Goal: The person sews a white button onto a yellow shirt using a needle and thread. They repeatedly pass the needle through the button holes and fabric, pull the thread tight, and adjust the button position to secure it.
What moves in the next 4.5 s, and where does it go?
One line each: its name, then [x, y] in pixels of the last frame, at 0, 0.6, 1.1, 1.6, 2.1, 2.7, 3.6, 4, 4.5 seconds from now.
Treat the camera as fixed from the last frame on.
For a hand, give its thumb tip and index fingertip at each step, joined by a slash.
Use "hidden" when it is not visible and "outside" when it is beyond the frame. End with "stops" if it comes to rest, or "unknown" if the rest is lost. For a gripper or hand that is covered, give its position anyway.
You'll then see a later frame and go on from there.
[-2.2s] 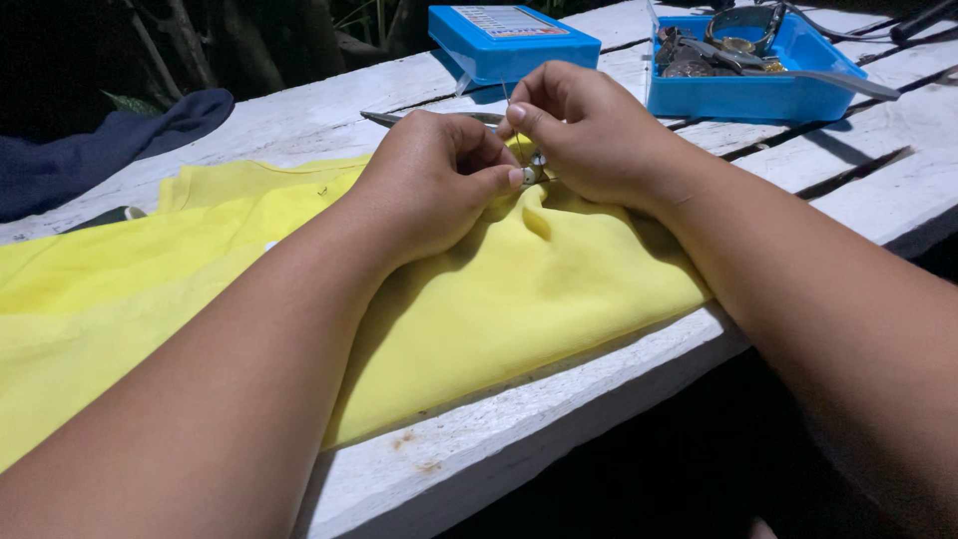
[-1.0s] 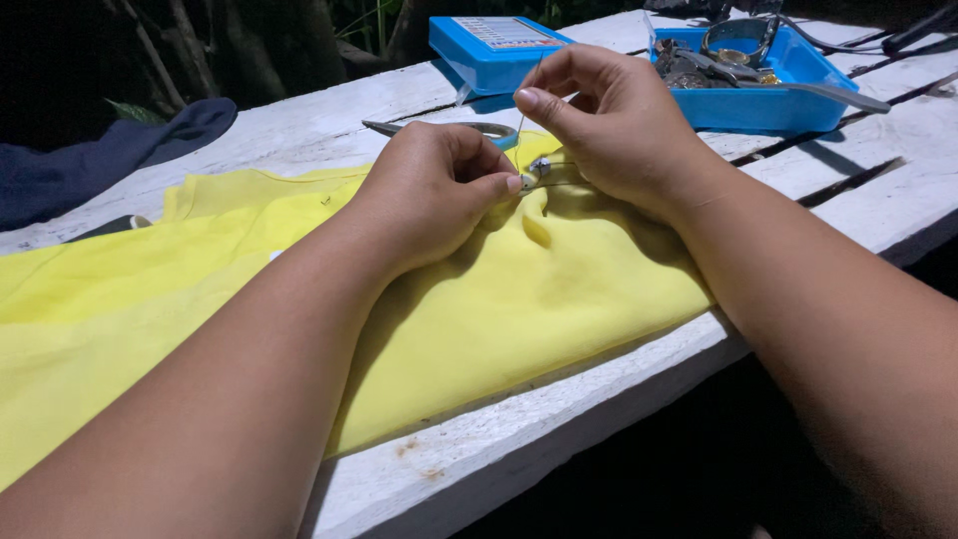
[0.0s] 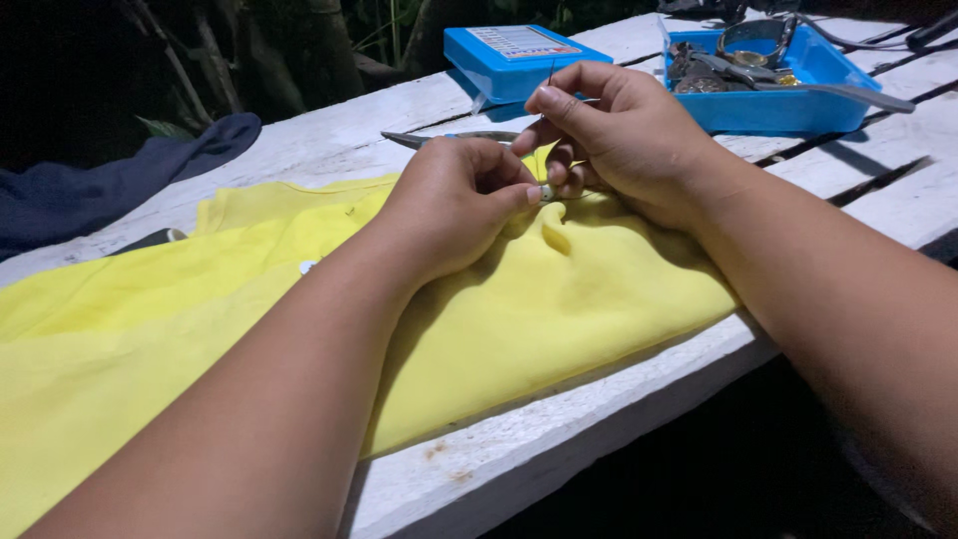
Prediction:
sewing needle with thread: [548, 84] [546, 106] [537, 89] [554, 90] [554, 96] [555, 89] [540, 110] [549, 129] [561, 100]
right hand: [544, 93]/[538, 112] [536, 126]/[524, 124] [535, 108]/[534, 130] [538, 113]/[537, 132] [536, 129]/[533, 139] [535, 124]/[546, 147] [538, 148]/[535, 149] [542, 140]/[542, 141] [543, 125]/[540, 142]

